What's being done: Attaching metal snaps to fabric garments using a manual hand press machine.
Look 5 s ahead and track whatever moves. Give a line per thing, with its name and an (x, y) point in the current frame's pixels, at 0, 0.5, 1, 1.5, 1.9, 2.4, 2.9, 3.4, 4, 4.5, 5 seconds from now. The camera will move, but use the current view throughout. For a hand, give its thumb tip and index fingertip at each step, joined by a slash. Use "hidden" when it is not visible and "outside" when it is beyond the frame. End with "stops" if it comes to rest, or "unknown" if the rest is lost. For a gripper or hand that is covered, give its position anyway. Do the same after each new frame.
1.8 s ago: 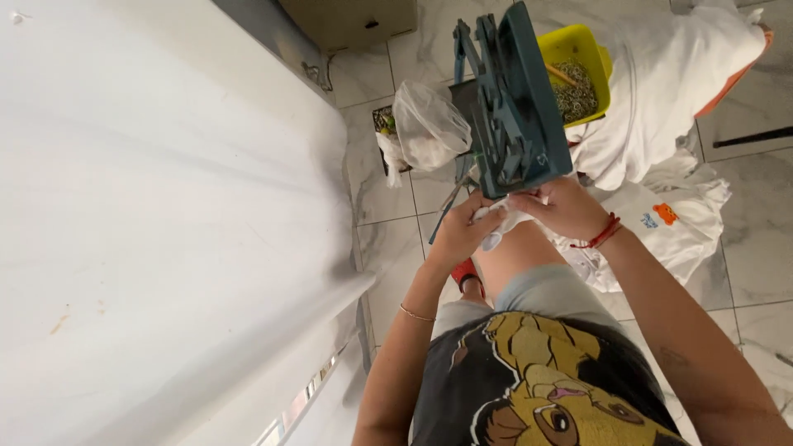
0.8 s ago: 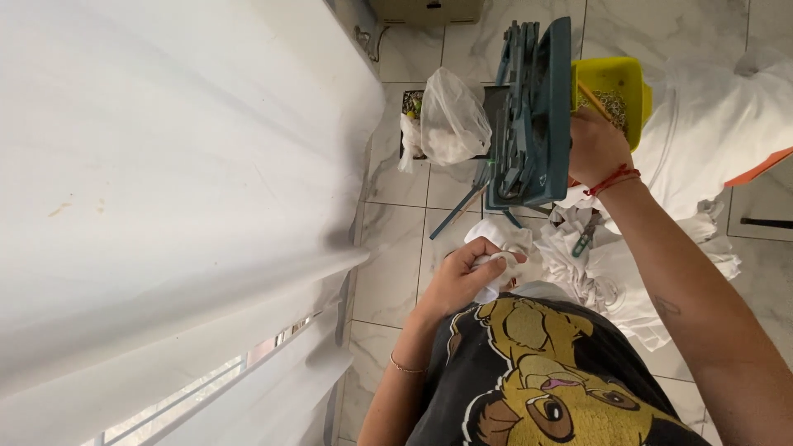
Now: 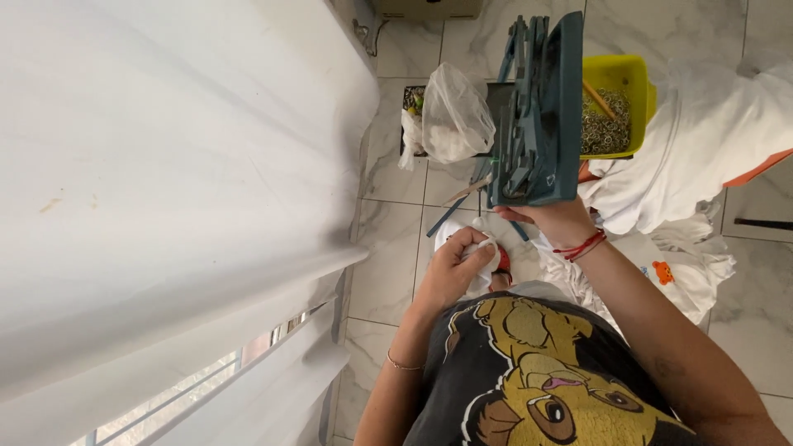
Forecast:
white baby garment: (486, 251) (498, 243) (487, 245) (476, 244) (482, 245) (476, 262) (481, 262) (499, 280) (510, 261) (501, 223) (496, 221)
left hand: (492, 257)/(491, 252) (498, 256)/(497, 265) (491, 254)/(492, 261) (492, 262)/(492, 262) (474, 254)/(479, 257) (461, 262)/(467, 263) (469, 271)/(453, 236) (486, 279)/(484, 282) (503, 253)/(501, 254) (490, 206)/(487, 207) (490, 204)/(486, 209)
right hand: (511, 200)/(504, 190) (586, 126)/(595, 118) (596, 120)/(599, 126) (527, 177)/(525, 168) (497, 205)/(506, 189) (504, 256)/(487, 246) (499, 290)/(509, 293) (530, 300)/(532, 285) (518, 257)/(521, 262) (505, 196)/(512, 182) (508, 201)/(516, 187)

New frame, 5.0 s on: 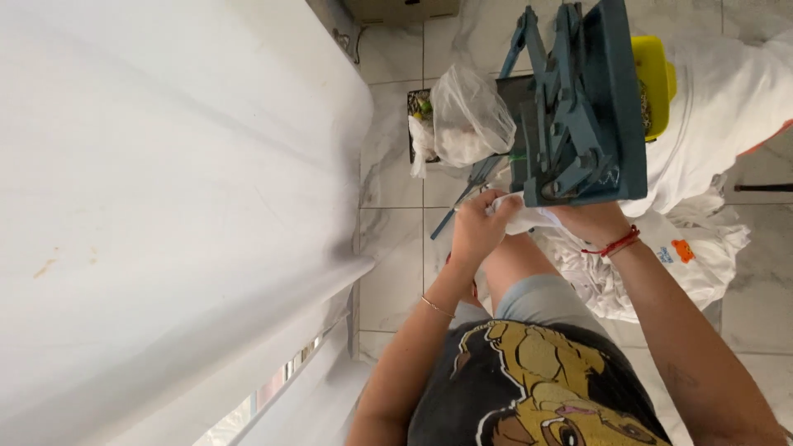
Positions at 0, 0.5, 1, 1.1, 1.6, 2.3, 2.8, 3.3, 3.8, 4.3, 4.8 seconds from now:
white baby garment: (525, 218) (523, 216) (529, 217) (525, 221) (557, 260) (572, 275) (573, 297) (564, 297) (577, 289) (565, 283) (555, 268)
left hand: (519, 201)/(513, 206) (519, 205)/(512, 210) (521, 208)/(517, 210) (514, 224)/(512, 209) (502, 251)/(472, 240) (559, 281)/(546, 281) (562, 285)/(564, 287) (519, 282)/(529, 278) (558, 289)/(564, 290) (552, 277)/(542, 300) (542, 277)/(538, 292)
right hand: (536, 196)/(541, 180) (536, 201)/(544, 189) (541, 200)/(548, 187) (552, 224)/(551, 219) (601, 249)/(591, 241) (599, 267)/(579, 254) (576, 277)/(562, 279) (570, 291)/(587, 298) (567, 267)/(575, 285) (583, 271)/(574, 259) (581, 271)/(565, 264)

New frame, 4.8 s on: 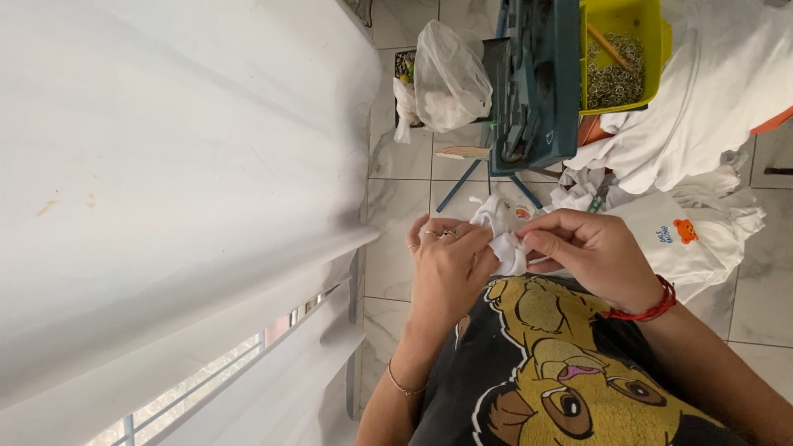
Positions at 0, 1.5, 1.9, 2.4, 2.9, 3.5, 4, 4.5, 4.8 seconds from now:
white baby garment: (503, 238) (513, 253) (521, 251) (556, 251) (531, 221) (523, 227) (524, 228) (527, 224) (521, 220)
left hand: (487, 245)/(481, 260) (477, 299)/(473, 265) (506, 233)/(492, 195) (529, 234)/(526, 225) (527, 235)/(529, 230) (510, 237)/(514, 232) (511, 235)/(514, 232) (509, 231)/(510, 236) (502, 230)/(504, 233)
right hand: (530, 242)/(518, 235) (543, 209)/(546, 190) (527, 212)/(539, 202) (545, 230)/(537, 218) (570, 104)/(580, 105) (557, 103)/(563, 122) (503, 171)/(505, 151) (593, 76)/(595, 71) (597, 75)/(591, 75)

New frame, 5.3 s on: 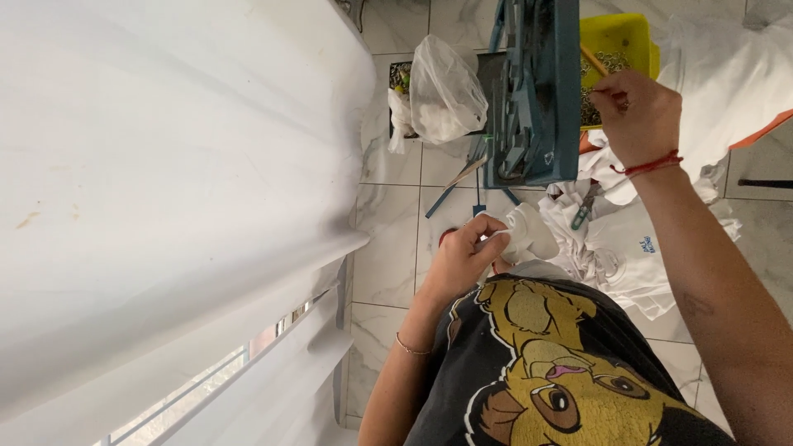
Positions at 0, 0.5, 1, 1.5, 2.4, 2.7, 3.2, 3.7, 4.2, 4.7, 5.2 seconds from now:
white baby garment: (520, 235) (513, 237) (493, 225) (502, 225) (508, 206) (498, 206) (498, 198) (498, 203) (520, 231) (562, 245) (556, 238)
left hand: (500, 238)/(503, 241) (499, 241)/(500, 244) (493, 236)/(494, 230) (493, 240)/(502, 234) (484, 177)/(483, 182) (483, 177)/(481, 184) (486, 177)/(481, 182) (484, 179)/(480, 183) (503, 225)/(497, 215) (553, 256)/(536, 237) (544, 237)/(543, 234)
right hand: (597, 94)/(597, 92) (611, 88)/(600, 90) (511, 167)/(503, 169) (524, 196)/(499, 206) (500, 164)/(513, 168) (499, 164)/(511, 169) (504, 161)/(513, 170) (506, 169)/(513, 178) (541, 257)/(543, 236) (610, 254)/(590, 243) (586, 227)/(565, 212)

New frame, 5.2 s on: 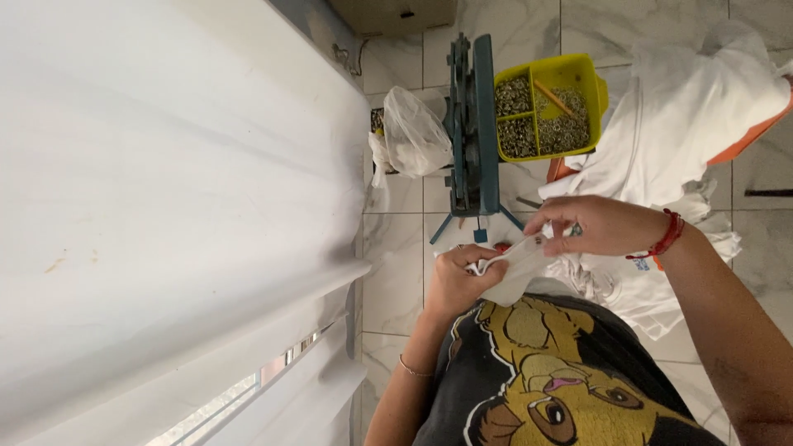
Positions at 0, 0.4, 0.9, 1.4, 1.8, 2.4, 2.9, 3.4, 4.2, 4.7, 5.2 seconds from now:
white baby garment: (517, 263) (500, 270) (487, 265) (488, 261) (493, 265) (480, 274) (473, 276) (465, 273) (464, 281) (479, 273) (473, 275)
left hand: (502, 263)/(503, 260) (498, 270)/(496, 260) (485, 264)/(483, 254) (486, 263)/(484, 253) (486, 264)/(488, 259) (477, 272)/(477, 267) (470, 271)/(471, 267) (465, 271)/(464, 260) (466, 274)/(466, 262) (463, 292)/(460, 265) (466, 258)/(468, 252)
right hand: (545, 251)/(527, 238) (512, 128)/(520, 134) (517, 125)/(525, 136) (490, 196)/(479, 182) (544, 114)/(544, 115) (553, 123)/(549, 118) (554, 122)/(553, 119) (502, 177)/(497, 173) (476, 245)/(466, 255) (519, 280)/(514, 258) (473, 262)/(484, 259)

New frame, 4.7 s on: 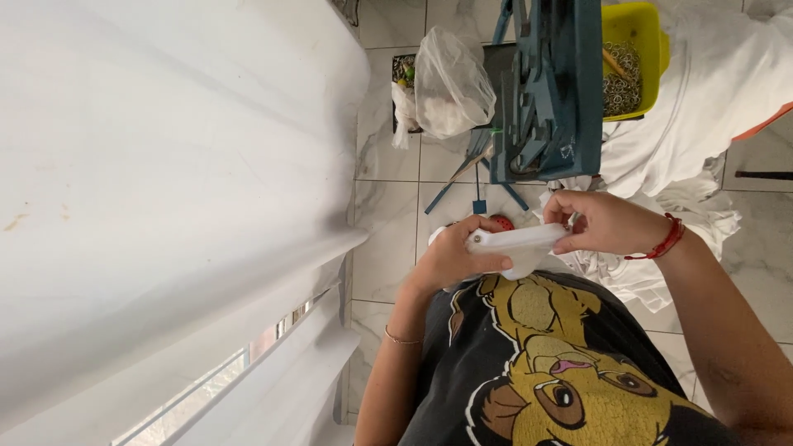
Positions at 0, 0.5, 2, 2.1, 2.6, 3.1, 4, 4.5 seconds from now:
white baby garment: (518, 245) (514, 247) (498, 198) (499, 207) (506, 207) (542, 249) (526, 247) (528, 245)
left hand: (509, 265)/(501, 235) (509, 228)/(509, 222) (495, 172)/(487, 175) (492, 181)/(486, 185) (507, 195)/(499, 191) (547, 236)/(538, 229) (533, 231)/(528, 225) (536, 237)/(530, 231)
right hand: (557, 253)/(552, 230) (515, 233)/(524, 230) (508, 168)/(521, 165) (513, 163)/(528, 159) (544, 164)/(552, 162) (569, 93)/(567, 92) (576, 95)/(574, 111) (582, 102)/(579, 100)

